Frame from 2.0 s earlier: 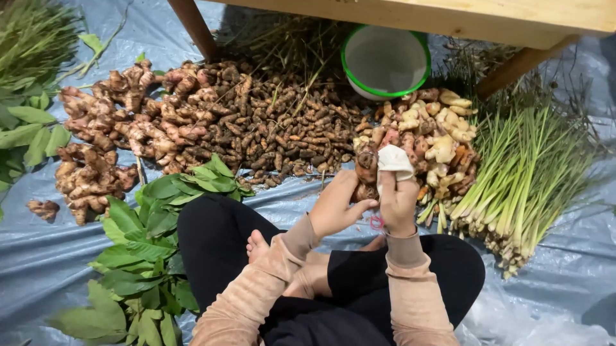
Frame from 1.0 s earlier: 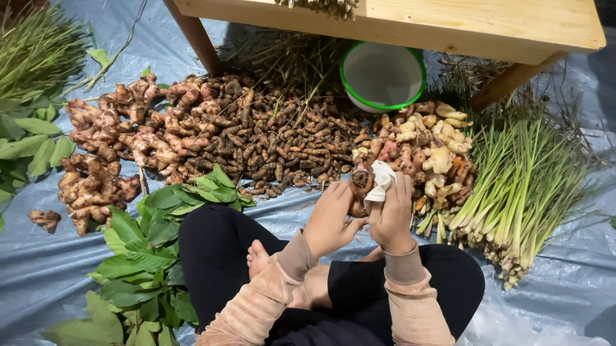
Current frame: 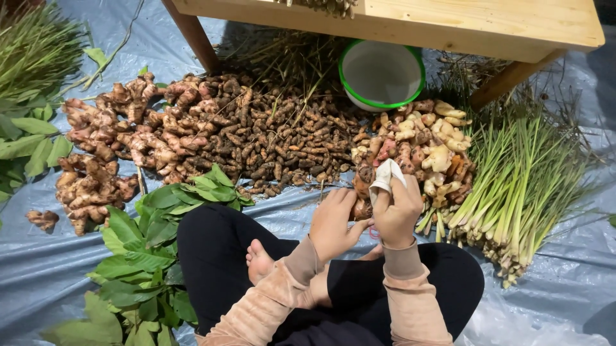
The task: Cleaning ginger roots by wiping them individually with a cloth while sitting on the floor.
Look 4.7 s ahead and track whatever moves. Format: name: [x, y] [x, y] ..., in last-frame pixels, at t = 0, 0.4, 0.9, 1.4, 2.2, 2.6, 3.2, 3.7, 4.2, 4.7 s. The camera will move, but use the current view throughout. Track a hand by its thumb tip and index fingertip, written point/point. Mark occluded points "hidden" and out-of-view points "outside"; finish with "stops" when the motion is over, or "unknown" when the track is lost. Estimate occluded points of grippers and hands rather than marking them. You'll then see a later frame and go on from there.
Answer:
white cloth: [386, 177] [402, 175] [419, 183] [386, 183] [349, 195] [448, 188] [375, 190] [348, 198] [383, 195] [348, 198]
knobby brown ginger root: [364, 190] [361, 189] [358, 187] [364, 186] [328, 177] [346, 194] [350, 207] [340, 194] [348, 211] [338, 205]
left hand: [373, 224]/[357, 208] [373, 223]/[353, 208] [372, 213]/[359, 200] [365, 208]/[358, 187] [322, 177]/[338, 165] [321, 174]/[344, 191] [344, 185]/[351, 184] [334, 193]/[346, 191] [337, 192]/[352, 200] [329, 189]/[344, 193]
right hand: [382, 175]/[378, 186] [391, 178]/[387, 186] [430, 182]/[424, 175] [392, 181]/[373, 179] [340, 206]/[348, 191] [471, 187]/[471, 164] [370, 193]/[369, 184] [354, 212]/[340, 204] [388, 200]/[379, 193] [353, 209]/[347, 211]

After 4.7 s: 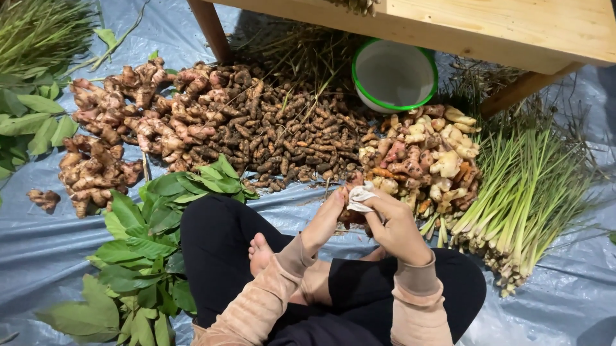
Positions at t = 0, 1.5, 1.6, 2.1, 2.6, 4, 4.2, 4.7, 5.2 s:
white cloth: [361, 198] [370, 187] [373, 187] [434, 178] [393, 184] [345, 175] [352, 179] [381, 206] [355, 196]
knobby brown ginger root: [349, 204] [352, 196] [355, 198] [345, 184] [347, 191] [323, 193] [323, 192] [344, 193] [327, 188]
left hand: [342, 188]/[356, 192] [338, 205]/[356, 190] [341, 207]/[358, 193] [314, 178]/[344, 175] [312, 175]/[356, 174] [324, 191]/[326, 184] [308, 179]/[320, 183] [330, 183]/[343, 185] [313, 184]/[330, 183]
right hand: [366, 209]/[359, 211] [370, 196]/[362, 189] [374, 191]/[365, 185] [450, 186]/[441, 169] [373, 190]/[383, 189] [352, 197]/[334, 188] [354, 198]/[348, 197] [378, 207]/[381, 204] [352, 204]/[347, 201]

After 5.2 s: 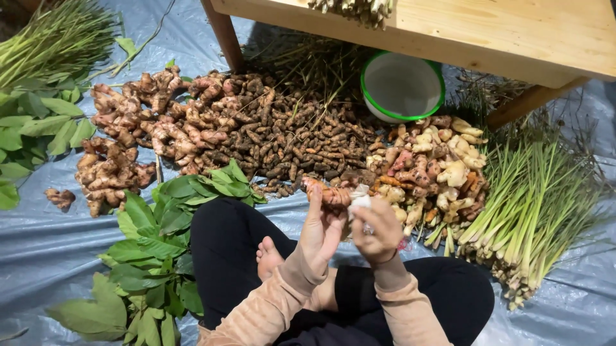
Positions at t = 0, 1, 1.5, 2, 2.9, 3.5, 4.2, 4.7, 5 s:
white cloth: [360, 202] [369, 225] [365, 230] [360, 234] [373, 200] [380, 204] [358, 203] [358, 213] [358, 212]
knobby brown ginger root: [332, 194] [327, 193] [339, 201] [319, 184] [346, 204] [383, 169] [323, 206] [339, 196] [336, 192]
left hand: [318, 190]/[335, 189] [330, 194]/[327, 182] [369, 224]/[344, 197] [336, 197]/[319, 176] [367, 231]/[352, 189] [357, 231]/[355, 208] [350, 212]/[349, 194] [356, 212]/[355, 223] [353, 205]/[355, 221]
right hand: [357, 210]/[352, 207] [389, 209]/[372, 201] [365, 202]/[359, 218] [372, 201]/[378, 221] [363, 212]/[368, 185] [385, 193]/[381, 183] [348, 224]/[363, 184] [363, 203]/[362, 211] [362, 218]/[365, 206]

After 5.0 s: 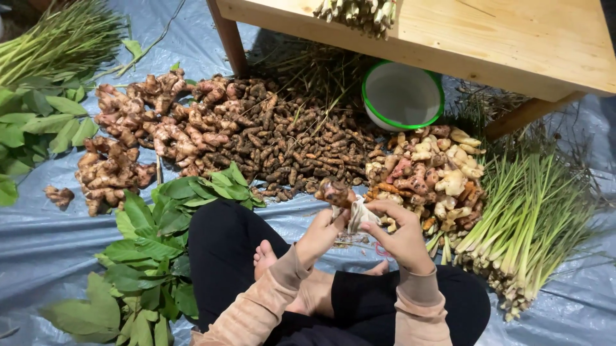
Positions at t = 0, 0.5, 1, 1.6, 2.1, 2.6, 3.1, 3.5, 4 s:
white cloth: [359, 215] [376, 220] [364, 217] [374, 226] [368, 220] [371, 220] [365, 216] [355, 207] [348, 207]
knobby brown ginger root: [337, 195] [355, 212] [348, 207] [354, 226] [346, 216] [345, 212] [335, 200] [319, 205] [325, 206]
left hand: [353, 208]/[356, 224] [369, 229]/[369, 235] [361, 215]/[364, 221] [361, 237]/[367, 245] [348, 227]/[361, 229] [351, 220]/[363, 222] [348, 210]/[355, 209] [339, 211]/[344, 209] [345, 215]/[339, 201]
right hand: [362, 221]/[365, 210] [383, 204]/[383, 198] [367, 219]/[366, 207] [378, 214]/[365, 210] [380, 207]/[365, 207] [371, 222]/[371, 216] [374, 220]/[371, 217] [381, 227]/[370, 213] [354, 212]/[348, 218]

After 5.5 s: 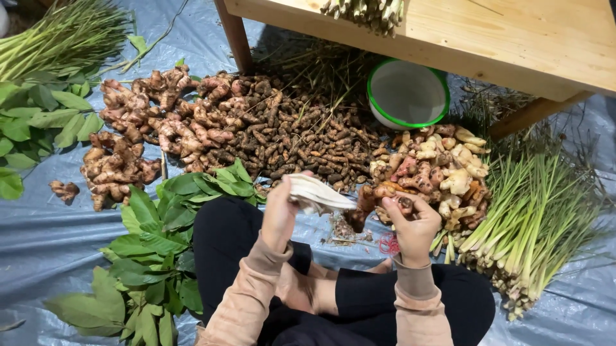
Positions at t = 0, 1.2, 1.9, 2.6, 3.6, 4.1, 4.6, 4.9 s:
white cloth: [318, 194] [350, 193] [346, 197] [359, 201] [368, 210] [339, 199] hidden hidden
knobby brown ginger root: [378, 203] [371, 211] [368, 213] [379, 216] [367, 233] [362, 224] [366, 227] [369, 231]
left hand: [286, 175]/[309, 171] [358, 209]/[351, 182] [354, 219]/[350, 196] [355, 212]/[355, 197] [356, 215]/[365, 206] [331, 195]/[340, 192] [365, 223]/[373, 208] [359, 220]/[363, 223]
right hand: [382, 200]/[392, 195] [361, 213]/[373, 203] [360, 213]/[372, 205] [362, 211]/[374, 198] [353, 226]/[365, 205] [351, 227]/[361, 208] [357, 225]/[366, 206] [356, 229]/[362, 210]

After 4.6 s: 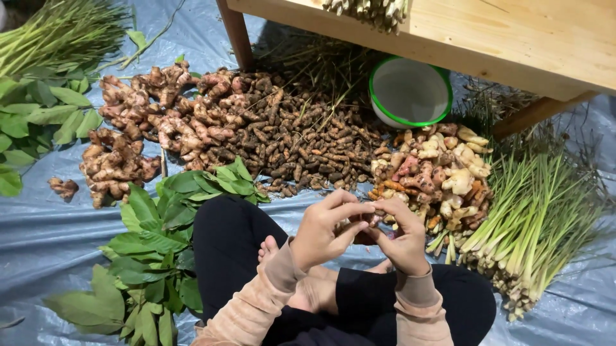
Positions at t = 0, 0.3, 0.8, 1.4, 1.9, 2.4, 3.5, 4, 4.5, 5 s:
knobby brown ginger root: [368, 227] [371, 231] [362, 242] [364, 244] [365, 248] [374, 238] [385, 226] [378, 227] [392, 208] [394, 216]
left hand: [367, 223]/[376, 208] [361, 220]/[365, 223] [362, 222]/[358, 230] [362, 228]/[358, 233] [365, 228]/[367, 234] [361, 225]/[363, 220] [370, 222]/[377, 218] [366, 214]/[371, 217] [362, 216]/[361, 217] [381, 217]/[386, 213]
right hand: [359, 225]/[368, 205] [358, 229]/[364, 210] [364, 240]/[359, 224] [367, 246]/[363, 228] [371, 248]/[366, 229] [380, 248]/[369, 225] [388, 236]/[380, 207] [372, 221]/[374, 208] [385, 216]/[397, 197] [379, 219]/[389, 202]

